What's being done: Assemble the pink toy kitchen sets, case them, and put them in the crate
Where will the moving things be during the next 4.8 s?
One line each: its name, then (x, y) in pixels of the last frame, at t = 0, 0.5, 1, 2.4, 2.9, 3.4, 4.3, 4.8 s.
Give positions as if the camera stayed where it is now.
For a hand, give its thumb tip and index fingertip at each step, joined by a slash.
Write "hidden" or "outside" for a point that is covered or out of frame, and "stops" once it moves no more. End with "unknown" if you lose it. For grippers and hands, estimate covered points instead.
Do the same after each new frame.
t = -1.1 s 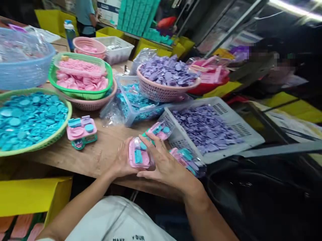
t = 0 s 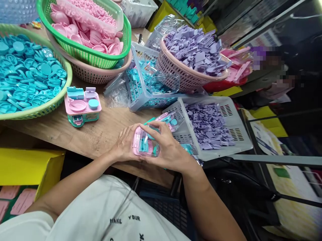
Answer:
pink and teal toy kitchen set: (143, 143) (144, 144) (144, 144) (142, 142) (141, 140) (143, 122) (146, 119) (146, 119)
clear plastic toy cover: (148, 142) (148, 143) (148, 143) (146, 141) (144, 140) (152, 115) stops
pink and teal toy kitchen set: (82, 106) (82, 106) (82, 106) (82, 106) (82, 106) (84, 112) (118, 137) (118, 137)
right hand: (142, 154)/(139, 126) (142, 154)/(137, 128) (142, 154)/(133, 128) (138, 154)/(129, 125) (138, 153)/(138, 126) (136, 126)/(140, 107) (133, 151)/(131, 148) (156, 172)/(175, 148)

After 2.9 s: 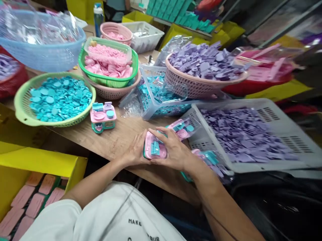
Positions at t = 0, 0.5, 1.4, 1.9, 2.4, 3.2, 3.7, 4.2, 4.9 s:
pink and teal toy kitchen set: (154, 146) (155, 128) (158, 124) stops
clear plastic toy cover: (157, 145) (163, 121) stops
pink and teal toy kitchen set: (103, 116) (104, 120) (130, 140) (130, 140) (130, 140) (128, 138) (138, 150) (144, 154) (153, 156)
clear plastic toy cover: hidden hidden outside (178, 160) (153, 153) (150, 154) (157, 160) (157, 165) (157, 157)
left hand: (155, 163)/(148, 131) (112, 111)/(108, 104) outside/(42, 7) (176, 165)/(171, 171) unknown
right hand: (151, 156)/(148, 130) (148, 131)/(149, 114) (147, 155)/(144, 152) (167, 172)/(188, 151) (150, 163)/(159, 146) (151, 166)/(157, 145) (154, 175)/(158, 146) (156, 179)/(158, 151) (153, 170)/(151, 138)

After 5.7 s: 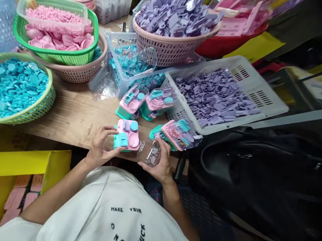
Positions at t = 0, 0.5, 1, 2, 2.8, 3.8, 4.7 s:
pink and teal toy kitchen set: (126, 136) (129, 136) stops
clear plastic toy cover: (149, 153) (151, 154) (154, 155) (155, 157) (155, 156) (128, 135) (129, 133)
left hand: (122, 146)/(119, 134) (115, 142)/(116, 136) (120, 142)/(118, 137) (121, 140)/(118, 138) (130, 140)/(130, 127) (133, 150)/(127, 116) (134, 149)/(127, 118)
right hand: (138, 161)/(158, 138) (139, 162)/(160, 139) (141, 163)/(163, 140) (142, 165)/(164, 142) (143, 165)/(164, 141) (124, 147)/(117, 113) (127, 146)/(119, 115)

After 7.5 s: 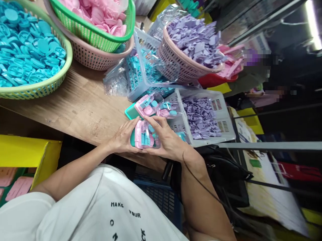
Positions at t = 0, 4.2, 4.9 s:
pink and teal toy kitchen set: (142, 107) (174, 216) (154, 186)
clear plastic toy cover: (149, 104) (177, 218) (155, 186)
pink and teal toy kitchen set: (143, 135) (175, 211) hidden
clear plastic toy cover: (150, 135) (175, 213) hidden
left hand: (142, 152)/(141, 118) (167, 214)/(180, 204) unknown
right hand: (141, 150)/(143, 117) (167, 215)/(183, 215) (151, 182)/(157, 189)

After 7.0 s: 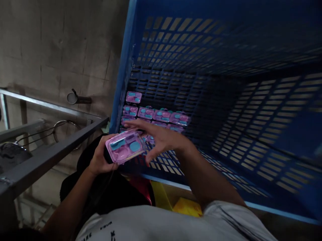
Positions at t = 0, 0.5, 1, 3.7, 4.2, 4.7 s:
pink and teal toy kitchen set: (125, 148) (145, 126) (152, 94) (144, 99) stops
clear plastic toy cover: (126, 146) (157, 125) (152, 92) (144, 98) stops
left hand: (121, 163)/(115, 136) (130, 141)/(119, 118) (116, 127)/(112, 118) unknown
right hand: (140, 152)/(125, 118) (152, 138)/(158, 114) (150, 98)/(158, 87) unknown

